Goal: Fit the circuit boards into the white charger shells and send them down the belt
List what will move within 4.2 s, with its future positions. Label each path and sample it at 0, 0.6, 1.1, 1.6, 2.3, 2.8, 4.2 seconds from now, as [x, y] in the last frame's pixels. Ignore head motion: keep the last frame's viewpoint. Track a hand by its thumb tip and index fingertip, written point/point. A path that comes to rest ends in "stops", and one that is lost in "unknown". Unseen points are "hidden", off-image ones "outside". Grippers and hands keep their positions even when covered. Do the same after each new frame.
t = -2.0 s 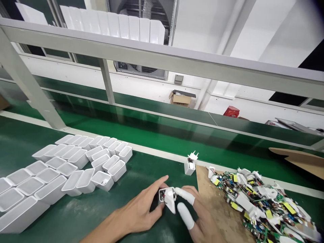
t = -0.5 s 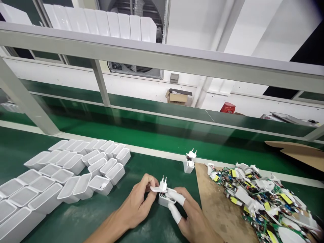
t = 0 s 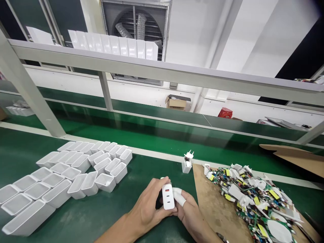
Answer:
white charger with plug cap: [168, 196] [170, 172] [181, 164] stops
white charger shell: [126, 156] [126, 156] [126, 156] [147, 173] [161, 182] [155, 182] [150, 180]
circuit board with plug cap: hidden hidden hidden hidden [260, 191] [172, 188] [172, 184]
left hand: [171, 206]/[169, 179] [170, 179]/[168, 159] [164, 172]/[165, 157] [145, 176]/[141, 179] [158, 188]/[159, 186] [152, 186]/[154, 186] [153, 188]/[153, 165]
right hand: [174, 191]/[165, 194] [180, 197]/[172, 186] [182, 201]/[171, 194] [186, 191]/[179, 183] [260, 190]/[245, 174] [187, 182]/[183, 180] [180, 192]/[176, 180]

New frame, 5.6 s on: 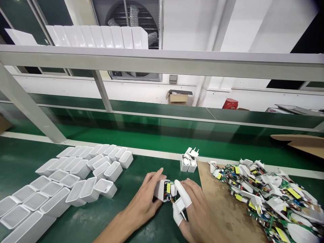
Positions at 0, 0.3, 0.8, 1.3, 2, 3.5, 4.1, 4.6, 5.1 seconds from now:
white charger shell: [161, 190] [162, 190] [162, 191] [162, 191] [162, 191] [165, 191] [167, 192] stops
circuit board with plug cap: [171, 190] [172, 190] [172, 190] [172, 191] [172, 190] [164, 188] [169, 184] [163, 192] [163, 191]
left hand: [158, 195]/[162, 169] [160, 194]/[164, 170] [159, 196]/[165, 170] [161, 196]/[165, 170] [161, 196]/[164, 171] [164, 196]/[166, 173] [161, 199]/[156, 166] [169, 209]/[158, 167] [161, 194]/[160, 169]
right hand: [187, 207]/[177, 184] [190, 207]/[178, 185] [189, 207]/[177, 183] [189, 206]/[179, 183] [188, 203]/[179, 181] [176, 202]/[170, 188] [177, 201]/[169, 193] [179, 203]/[169, 198] [179, 205]/[166, 193]

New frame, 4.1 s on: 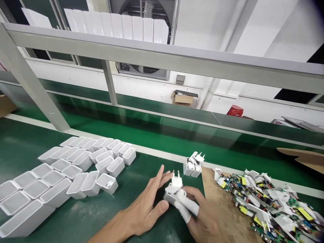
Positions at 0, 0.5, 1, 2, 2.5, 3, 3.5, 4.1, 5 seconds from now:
white charger shell: [173, 195] [172, 198] [172, 197] [176, 199] [176, 193] [174, 195] [176, 196] [168, 190] [182, 165]
circuit board with plug cap: [175, 186] [169, 195] [168, 194] hidden hidden hidden hidden hidden hidden
left hand: [167, 202]/[163, 166] [174, 213]/[165, 168] [165, 195]/[167, 169] [177, 213]/[173, 179] [183, 233]/[165, 170] [183, 240]/[161, 168] [172, 204]/[168, 174] [168, 197]/[166, 169] [137, 158]/[137, 154]
right hand: [182, 205]/[175, 196] [183, 208]/[174, 201] [183, 209]/[170, 196] [182, 195]/[172, 194] [182, 201]/[175, 193] [182, 205]/[172, 199] [184, 194]/[175, 190] [181, 197]/[176, 188] [181, 213]/[171, 204]

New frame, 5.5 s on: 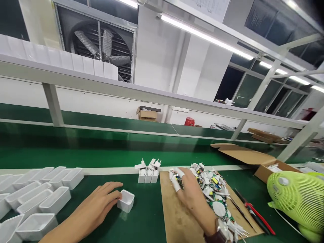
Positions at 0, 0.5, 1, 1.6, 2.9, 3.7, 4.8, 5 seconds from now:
white charger shell: [126, 200] [116, 211] [110, 204] [118, 206] [122, 207] stops
circuit board with plug cap: hidden [200, 169] [139, 219] [138, 204] [132, 206] stops
left hand: [118, 198]/[121, 200] [122, 214]/[115, 217] [113, 212]/[114, 215] [116, 223]/[122, 185] [125, 214]/[130, 198] [126, 216]/[131, 198] [128, 217]/[131, 197] [129, 218]/[131, 197]
right hand: [178, 183]/[174, 174] [196, 165]/[195, 163] [141, 238]/[139, 201] [149, 208]/[144, 194] [145, 212]/[138, 197] stops

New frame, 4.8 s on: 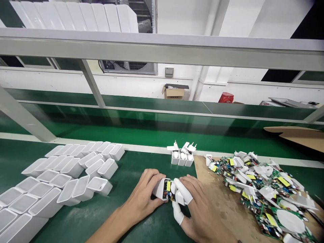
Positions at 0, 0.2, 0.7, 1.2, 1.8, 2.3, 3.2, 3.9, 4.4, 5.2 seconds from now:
white charger with plug cap: [182, 159] [182, 159] [182, 159] [182, 159] [182, 159] [182, 159] [182, 159] [182, 159] [182, 159] [170, 149]
white charger shell: [175, 158] [175, 158] [175, 158] [175, 158] [175, 158] [175, 158] [175, 158] [175, 158] [175, 158] [164, 147]
white charger shell: [160, 189] [160, 189] [161, 192] [159, 195] [159, 191] [163, 191] [169, 194] [163, 189] [168, 157] [161, 144]
circuit board with plug cap: [170, 189] [169, 190] [166, 191] [164, 185] [164, 187] [161, 186] hidden hidden hidden hidden
bunch of white chargers: [182, 156] [182, 156] [182, 156] [182, 156] [182, 156] [182, 156] [182, 156] [182, 156] [182, 156] [169, 147]
left hand: [164, 194]/[166, 179] [165, 196]/[166, 178] [163, 200]/[166, 174] [156, 186]/[162, 171] [169, 215]/[157, 165] [156, 186]/[157, 167] [169, 203]/[162, 173] [165, 194]/[161, 167] [170, 160]/[160, 142] [173, 153]/[156, 134]
right hand: [182, 199]/[175, 182] [182, 198]/[175, 182] [178, 198]/[175, 183] [171, 198]/[167, 189] [177, 199]/[164, 194] [173, 197]/[165, 188] [177, 185]/[168, 185] [169, 194]/[168, 189] [194, 168]/[196, 154] [186, 178]/[184, 159]

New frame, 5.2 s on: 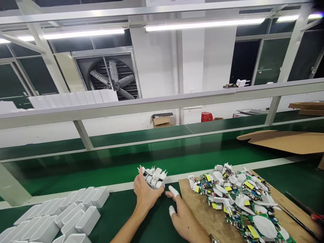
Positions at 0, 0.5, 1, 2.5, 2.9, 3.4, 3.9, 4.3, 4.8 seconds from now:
white charger with plug cap: [154, 180] [150, 156] [87, 173] stops
white charger shell: [149, 179] [146, 156] [84, 172] stops
white charger shell: [144, 177] [141, 157] [79, 174] stops
bunch of white chargers: [153, 178] [149, 156] [85, 171] stops
white charger shell: [77, 240] [77, 240] [77, 240] [136, 219] [142, 218] [141, 219] [136, 221] [138, 221] [141, 220]
circuit board with plug cap: hidden hidden hidden [166, 217] [162, 220] [160, 209] [142, 219] [144, 218] [147, 217]
left hand: [159, 184]/[140, 167] [157, 159]/[139, 153] [99, 191]/[93, 189] [136, 233]/[140, 227] [141, 234]/[145, 201] [143, 233]/[142, 197] [139, 229]/[138, 198] [140, 229]/[140, 197] [142, 229]/[142, 198]
right hand: [172, 209]/[169, 188] [174, 212]/[166, 191] [171, 213]/[167, 195] [176, 224]/[162, 202] [172, 225]/[162, 204] [167, 216]/[162, 197] [155, 225]/[143, 207] [157, 224]/[144, 205] [161, 226]/[146, 201]

